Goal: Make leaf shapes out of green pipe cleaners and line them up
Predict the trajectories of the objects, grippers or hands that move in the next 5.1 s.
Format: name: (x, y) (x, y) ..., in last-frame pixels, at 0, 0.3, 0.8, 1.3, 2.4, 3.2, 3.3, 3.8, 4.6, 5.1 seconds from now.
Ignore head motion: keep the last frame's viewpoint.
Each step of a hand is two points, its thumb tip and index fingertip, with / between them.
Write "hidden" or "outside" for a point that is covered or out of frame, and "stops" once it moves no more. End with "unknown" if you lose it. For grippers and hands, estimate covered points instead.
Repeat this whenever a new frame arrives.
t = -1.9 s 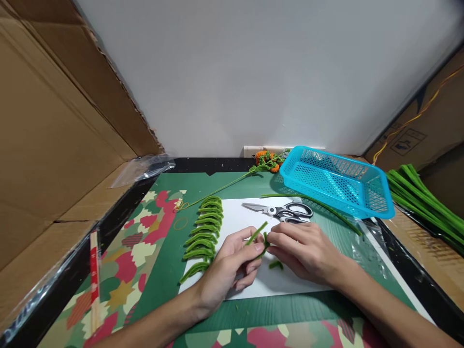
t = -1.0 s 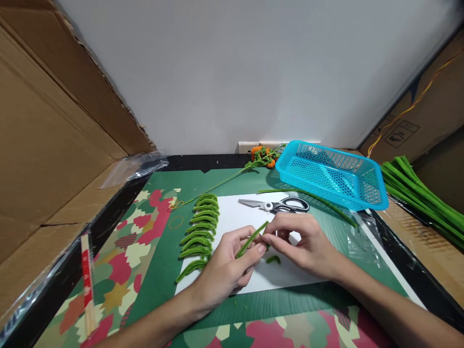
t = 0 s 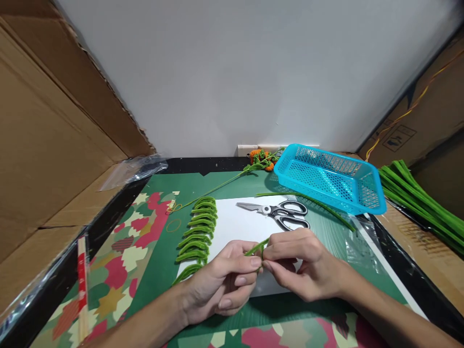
green pipe cleaner leaf: (257, 249) (248, 240) (248, 247) (247, 243) (248, 251) (242, 250) (243, 250) (242, 248) (250, 247) (243, 247)
left hand: (264, 262)/(263, 264) (261, 244)/(257, 251) (268, 255)/(264, 259) (263, 237)/(257, 248) (266, 250)/(264, 253) (262, 243)/(258, 251) (264, 245)/(259, 252) (263, 244)/(259, 251) (261, 237)/(248, 252) (250, 260)/(260, 264)
right hand: (269, 263)/(266, 279) (267, 240)/(267, 253) (262, 248)/(260, 257) (269, 237)/(267, 240) (265, 238)/(278, 263) (271, 247)/(264, 242) (273, 248)/(265, 244) (261, 249)/(271, 260) (263, 246)/(264, 252) (263, 256)/(271, 260)

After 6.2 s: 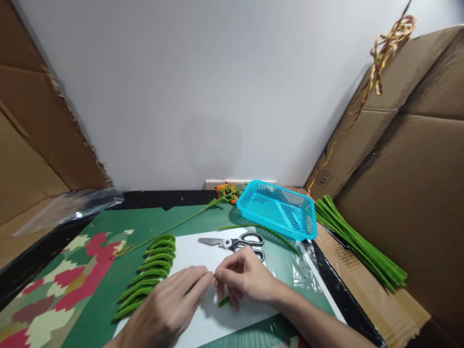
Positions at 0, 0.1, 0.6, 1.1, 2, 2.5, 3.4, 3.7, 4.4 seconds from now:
green pipe cleaner leaf: (197, 286) (197, 285) (199, 282) (199, 286) (200, 293) (199, 289) (201, 302) (201, 301) (222, 280)
left hand: (200, 287)/(216, 282) (202, 282)/(217, 281) (221, 276)/(216, 292) (219, 290)/(216, 311) (225, 285)/(218, 300) (215, 282)/(219, 287) (225, 292)/(221, 302) (223, 287)/(218, 301) (229, 289)/(230, 299)
right hand: (214, 275)/(218, 291) (218, 275)/(216, 282) (220, 284)/(218, 276) (216, 290)/(222, 299) (227, 282)/(225, 292) (220, 280)/(225, 293) (221, 285)/(235, 304) (220, 277)/(236, 300) (224, 266)/(219, 281)

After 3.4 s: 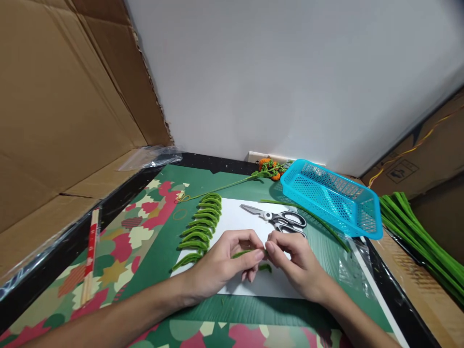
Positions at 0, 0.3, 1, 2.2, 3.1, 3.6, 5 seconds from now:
green pipe cleaner leaf: (244, 254) (244, 253) (264, 242) (259, 243) (262, 242) (262, 238) (259, 233)
left hand: (269, 253)/(263, 260) (266, 248)/(259, 258) (272, 251)/(269, 260) (270, 251)/(256, 261) (265, 247)/(249, 271) (264, 245)/(242, 264) (260, 238)/(251, 249)
right hand: (265, 246)/(275, 267) (263, 238)/(275, 263) (267, 229)/(260, 241) (264, 244)/(249, 232) (273, 236)/(262, 221) (274, 236)/(263, 223) (269, 234)/(260, 232)

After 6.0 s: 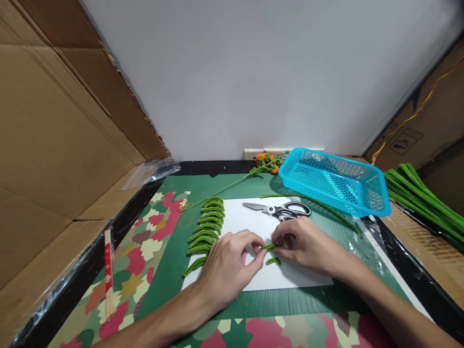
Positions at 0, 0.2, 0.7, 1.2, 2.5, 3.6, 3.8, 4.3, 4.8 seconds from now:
green pipe cleaner leaf: (268, 247) (270, 252) (276, 256) (267, 254) (260, 245) (263, 236) (261, 234) (258, 232) (263, 240)
short bent green pipe cleaner piece: (273, 260) (273, 260) (273, 260) hidden hidden (270, 240) (269, 239) hidden hidden
left hand: (261, 251)/(264, 251) (262, 256)/(264, 260) (270, 269)/(275, 261) (270, 256)/(278, 252) (271, 243)/(269, 249) (267, 242)/(271, 237) (266, 240)/(269, 240) (262, 229)/(256, 226) (265, 241)/(270, 239)
right hand: (277, 250)/(274, 252) (276, 256)/(271, 255) (285, 280)/(278, 252) (277, 265)/(283, 262) (272, 241)/(271, 247) (272, 235)/(270, 235) (273, 235)/(268, 234) (274, 241)/(267, 247) (270, 255)/(270, 251)

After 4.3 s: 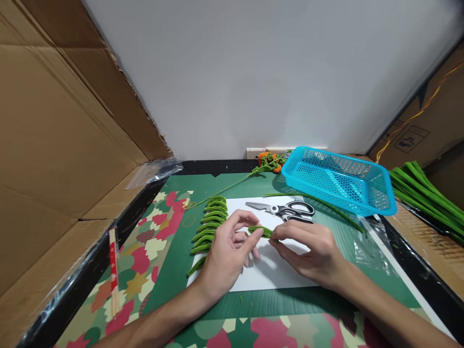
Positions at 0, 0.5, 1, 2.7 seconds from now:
green pipe cleaner leaf: (262, 231) (267, 237) (237, 291) (201, 268)
left hand: (266, 228)/(259, 225) (269, 239)/(274, 238) (236, 291)/(243, 294) (193, 278)/(191, 272)
right hand: (279, 239)/(272, 245) (275, 253)/(275, 250) (295, 258)/(288, 250) (281, 243)/(293, 258)

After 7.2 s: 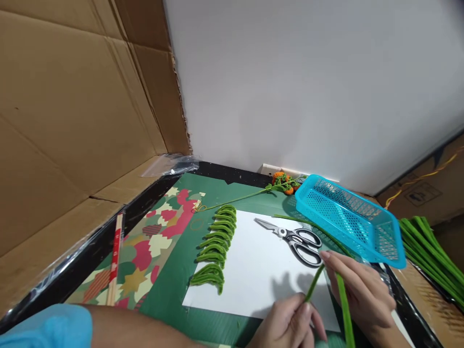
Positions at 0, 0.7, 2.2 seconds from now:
long green pipe cleaner: (330, 263) (320, 238) (318, 232)
left hand: (312, 300)/(319, 334) (306, 289)/(313, 340) (332, 304)/(330, 339)
right hand: (329, 261)/(322, 257) (320, 244)/(312, 238) (313, 237)/(303, 233)

